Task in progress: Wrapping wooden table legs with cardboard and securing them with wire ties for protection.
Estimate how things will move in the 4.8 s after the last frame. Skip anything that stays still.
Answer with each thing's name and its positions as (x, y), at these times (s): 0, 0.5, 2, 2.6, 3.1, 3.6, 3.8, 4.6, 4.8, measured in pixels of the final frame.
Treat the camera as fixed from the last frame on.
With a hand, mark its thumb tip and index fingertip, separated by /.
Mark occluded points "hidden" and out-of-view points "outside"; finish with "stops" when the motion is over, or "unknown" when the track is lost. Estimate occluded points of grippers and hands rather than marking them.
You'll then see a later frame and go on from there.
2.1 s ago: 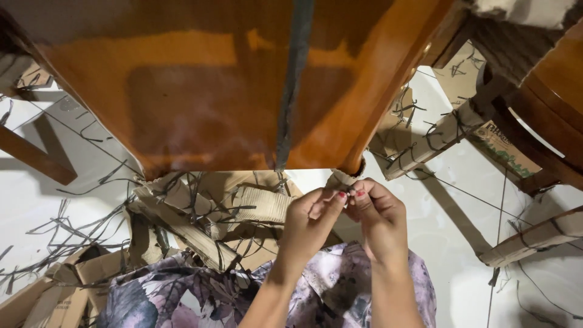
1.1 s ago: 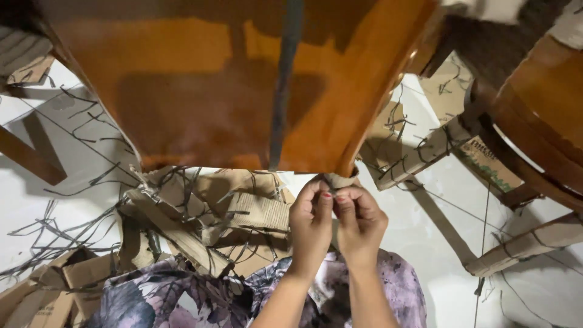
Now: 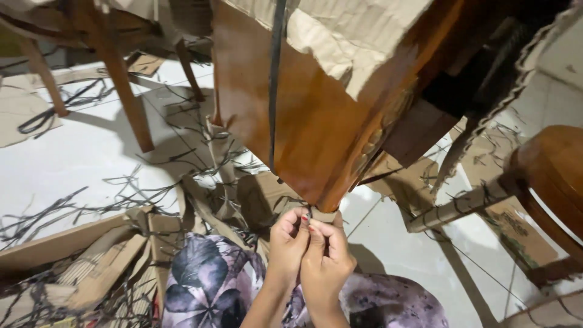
black tie strip: (309, 215) (309, 219) (322, 229) (315, 232) (316, 229) (313, 233) stops
left hand: (308, 222)/(312, 214) (308, 222)/(312, 214) (297, 245)/(302, 249) (288, 241)/(292, 224) (306, 230)/(300, 208) (308, 227)/(304, 217) (306, 230)/(310, 223) (297, 232)/(302, 232) (304, 228)/(304, 230)
right hand: (315, 229)/(314, 228) (315, 237)/(318, 229) (343, 232)/(340, 236) (345, 235)/(341, 234) (337, 237)/(334, 239) (327, 236)/(329, 239) stops

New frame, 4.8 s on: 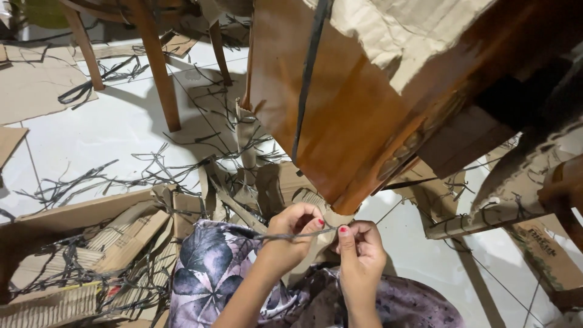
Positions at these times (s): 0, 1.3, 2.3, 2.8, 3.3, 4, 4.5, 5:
black tie strip: (328, 229) (338, 229) (339, 228) (349, 238) (346, 229) (338, 236) stops
left hand: (319, 224)/(319, 225) (311, 215)/(322, 226) (324, 228)/(323, 221) (339, 236)/(340, 230) (331, 237)/(336, 232) (326, 244)/(327, 225) (325, 267)/(331, 230) (332, 245)/(313, 207)
right hand: (342, 231)/(346, 235) (365, 233)/(366, 235) (352, 236)/(347, 229) (348, 245)/(348, 249) (340, 240)/(346, 234) (331, 249)/(338, 235) (340, 242)/(336, 235) (341, 237)/(336, 233)

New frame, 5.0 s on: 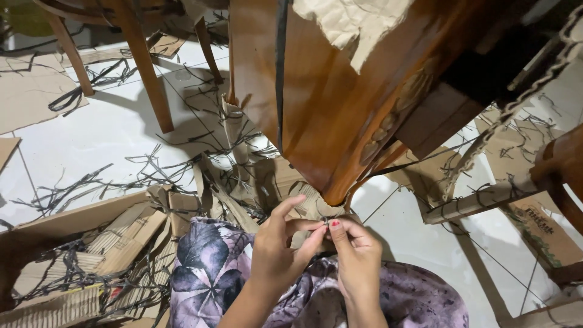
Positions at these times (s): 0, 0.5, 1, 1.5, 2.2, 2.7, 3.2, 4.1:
black tie strip: (327, 223) (321, 221) (331, 216) (343, 207) stops
cardboard leg wrap: (328, 211) (328, 211) (328, 211) (318, 221) (313, 221) (318, 221) (335, 217) (364, 242)
left hand: (322, 232)/(301, 197) (311, 231)/(292, 218) (305, 242)/(289, 205) (308, 238)/(309, 225) (309, 233)/(304, 220) (311, 240)/(298, 213) (275, 252)/(294, 254) (291, 253)/(299, 263)
right hand: (333, 225)/(328, 223) (332, 226)/(336, 227) (363, 224)/(361, 226) (280, 251)/(294, 225) (281, 253)/(292, 238) (289, 261)/(298, 254) (279, 251)/(273, 248) (251, 225)/(260, 214)

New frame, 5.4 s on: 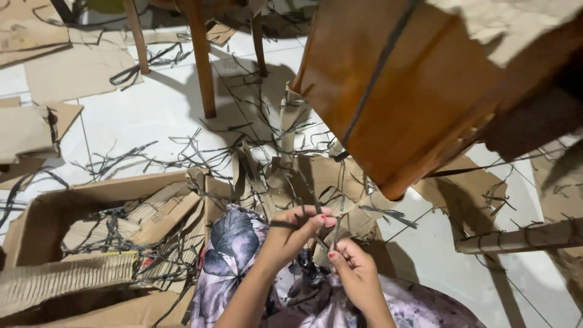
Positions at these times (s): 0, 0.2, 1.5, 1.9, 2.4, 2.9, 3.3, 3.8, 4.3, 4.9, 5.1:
black tie strip: (325, 244) (321, 244) (325, 211) (328, 225) (337, 216) (363, 232) (361, 238) (353, 230) (344, 214) (347, 232) (348, 229)
left hand: (320, 221)/(328, 212) (319, 215)/(325, 214) (346, 230)/(339, 204) (318, 228)/(295, 219) (334, 210)/(336, 207) (338, 228)/(337, 234) (340, 245)/(363, 230) (345, 230)/(352, 219) (346, 216)/(345, 195) (340, 237)/(347, 237) (345, 235)/(349, 237)
right hand: (332, 255)/(332, 261) (338, 257)/(333, 254) (411, 268)/(412, 270) (386, 223)/(386, 218) (368, 222)/(366, 223) (366, 238)/(364, 231) (353, 255)/(353, 246) (360, 240)/(363, 230) (354, 239)/(350, 228) (354, 242)/(350, 237) (353, 247)/(352, 239)

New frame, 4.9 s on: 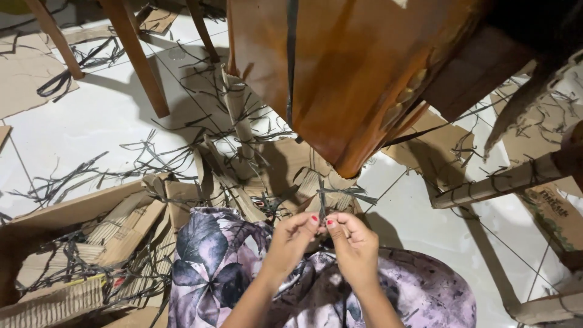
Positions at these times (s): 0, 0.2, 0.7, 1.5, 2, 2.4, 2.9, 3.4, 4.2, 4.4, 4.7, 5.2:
black tie strip: (322, 215) (322, 212) (326, 206) (339, 212) (333, 211) (330, 206) (331, 207) (328, 206) (335, 209) (332, 209) (334, 202) (334, 201)
left hand: (315, 221)/(323, 219) (320, 218)/(325, 219) (281, 200)/(280, 207) (324, 206)/(333, 213) (329, 211)/(332, 205) (325, 212)/(328, 204) (331, 211)/(327, 202) (329, 215)/(327, 208) (329, 212)/(330, 209) (318, 213)/(321, 209) (310, 200)/(309, 200) (283, 223)/(287, 222)
right hand: (330, 224)/(326, 219) (330, 230)/(328, 222) (351, 210)/(351, 212) (354, 218)/(355, 218) (327, 248)/(324, 239) (334, 219)/(335, 208) (337, 218)/(340, 208) (331, 214)/(335, 203) (340, 213)/(346, 200) (343, 219)/(349, 207) (361, 213)/(362, 215) (346, 251)/(362, 256)

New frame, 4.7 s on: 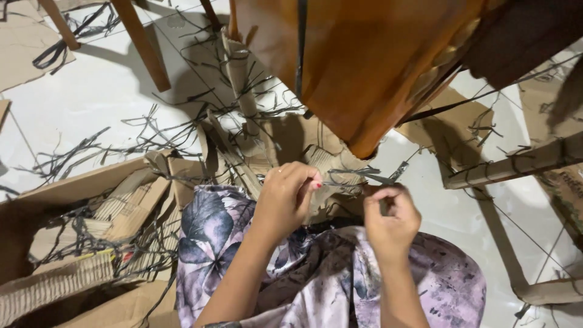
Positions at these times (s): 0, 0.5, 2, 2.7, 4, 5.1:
black tie strip: hidden (294, 211) (310, 214) (348, 195) (303, 171) hidden
cardboard leg wrap: (338, 189) (338, 189) (338, 189) (338, 189) (338, 189) (325, 186)
left hand: (319, 184)/(318, 184) (289, 206)/(293, 205) (298, 204)/(305, 215) (310, 198)/(305, 177) (291, 165)/(298, 167) (336, 232)/(352, 226)
right hand: (372, 197)/(373, 199) (355, 235)/(370, 240) (318, 223)/(315, 212) (360, 198)/(362, 195) (309, 190)/(322, 192) (337, 208)/(334, 192)

